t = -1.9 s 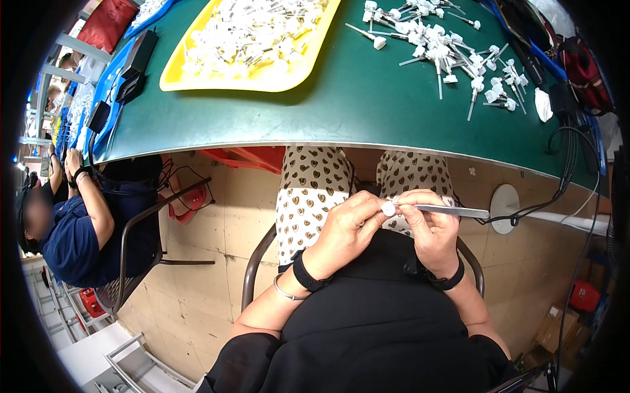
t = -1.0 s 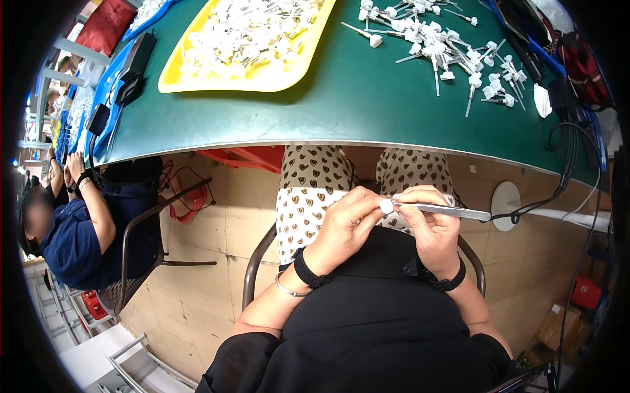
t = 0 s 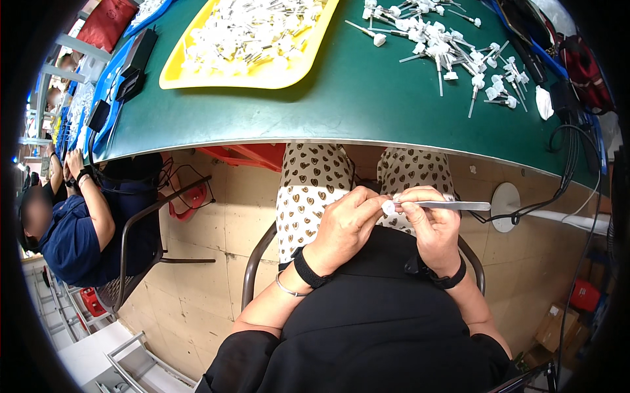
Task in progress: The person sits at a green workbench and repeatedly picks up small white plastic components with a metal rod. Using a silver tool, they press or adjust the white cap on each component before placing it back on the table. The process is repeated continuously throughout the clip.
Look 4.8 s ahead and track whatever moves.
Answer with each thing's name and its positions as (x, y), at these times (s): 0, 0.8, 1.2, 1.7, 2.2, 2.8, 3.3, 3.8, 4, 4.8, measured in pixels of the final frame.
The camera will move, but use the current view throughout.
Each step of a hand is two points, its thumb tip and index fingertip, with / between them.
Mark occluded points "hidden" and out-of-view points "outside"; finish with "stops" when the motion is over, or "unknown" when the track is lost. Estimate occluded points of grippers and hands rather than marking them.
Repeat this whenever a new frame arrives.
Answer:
silver tweezers: (446, 205) (447, 210) (442, 218) (440, 219) (441, 216) (441, 214) (445, 218) (437, 233) (435, 233) (437, 214)
right hand: (406, 205)/(401, 201) (406, 209)/(405, 202) (400, 211)/(398, 201) (396, 210)/(396, 203) (398, 209)/(395, 205) (400, 210)/(400, 201) (405, 212)/(404, 203) (397, 217)/(399, 210) (395, 216)/(396, 209) (396, 210)/(394, 203)

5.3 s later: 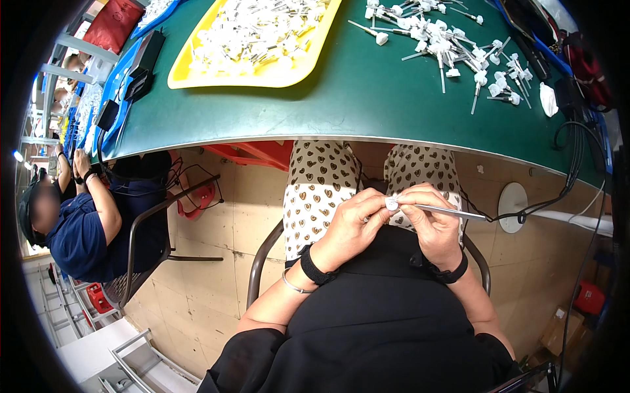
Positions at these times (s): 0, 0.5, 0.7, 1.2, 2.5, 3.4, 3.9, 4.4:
silver tweezers: (442, 210) (434, 210) (444, 211) (453, 198) (453, 198) (452, 197) (454, 195) (458, 200)
white capped component with rod: (381, 38) (381, 38) (381, 38) (381, 38) (381, 38) (381, 38) (378, 39) (388, 194)
left hand: (391, 211)/(394, 203) (388, 212)/(393, 204) (389, 208)/(392, 202) (374, 201)/(387, 189) (375, 204)/(389, 192) (256, 26)/outside (359, 34)/(362, 31) (387, 201)/(390, 192)
right hand: (402, 205)/(399, 199) (397, 207)/(397, 202) (405, 207)/(404, 198) (420, 196)/(419, 185) (419, 198)/(418, 186) (418, 194)/(418, 183) (420, 193)/(419, 182) (425, 200)/(424, 186)

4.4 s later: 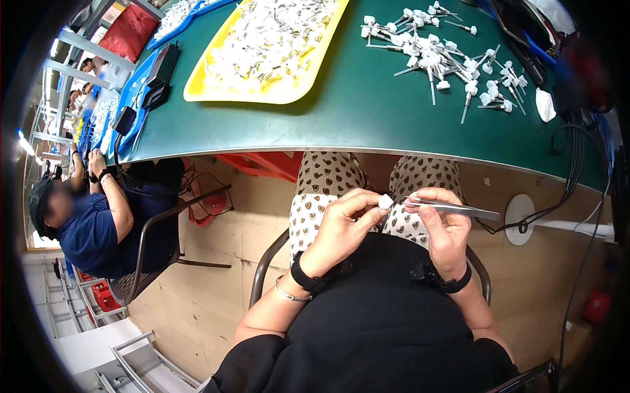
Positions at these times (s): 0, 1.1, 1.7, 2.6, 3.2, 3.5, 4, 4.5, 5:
silver tweezers: (451, 207) (433, 204) (435, 205) (433, 212) (436, 208) (437, 206) (437, 206) (438, 208) (436, 217)
right hand: (418, 207)/(418, 194) (397, 204)/(395, 196) (398, 204)/(395, 199) (396, 207)/(393, 203) stops

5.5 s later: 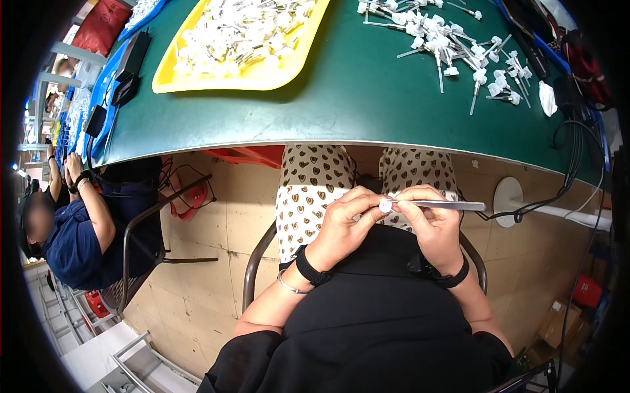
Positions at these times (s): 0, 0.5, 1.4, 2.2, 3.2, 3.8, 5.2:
silver tweezers: (440, 204) (439, 209) (438, 209) (438, 206) (437, 217) (442, 215) (464, 198)
left hand: (385, 211)/(387, 201) (383, 208)/(386, 200) (385, 211)/(386, 204) (384, 212)/(386, 203) (385, 215)/(388, 205) (386, 213)/(389, 207) (420, 58)/(402, 41)
right hand: (402, 204)/(399, 200) (396, 206)/(396, 198) (397, 205)/(395, 200) (399, 206)/(394, 203) (393, 210)/(393, 207) (401, 212)/(399, 206) (428, 196)/(427, 188)

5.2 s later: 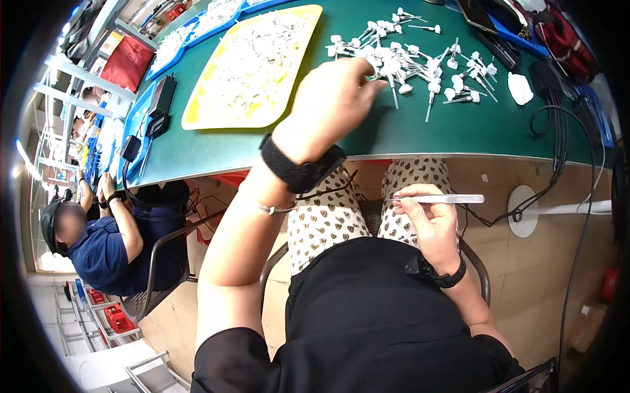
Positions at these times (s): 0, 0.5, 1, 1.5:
left hand: (376, 84)/(362, 73) (389, 87)/(375, 84) (367, 66)/(362, 73) (362, 199)/(369, 190)

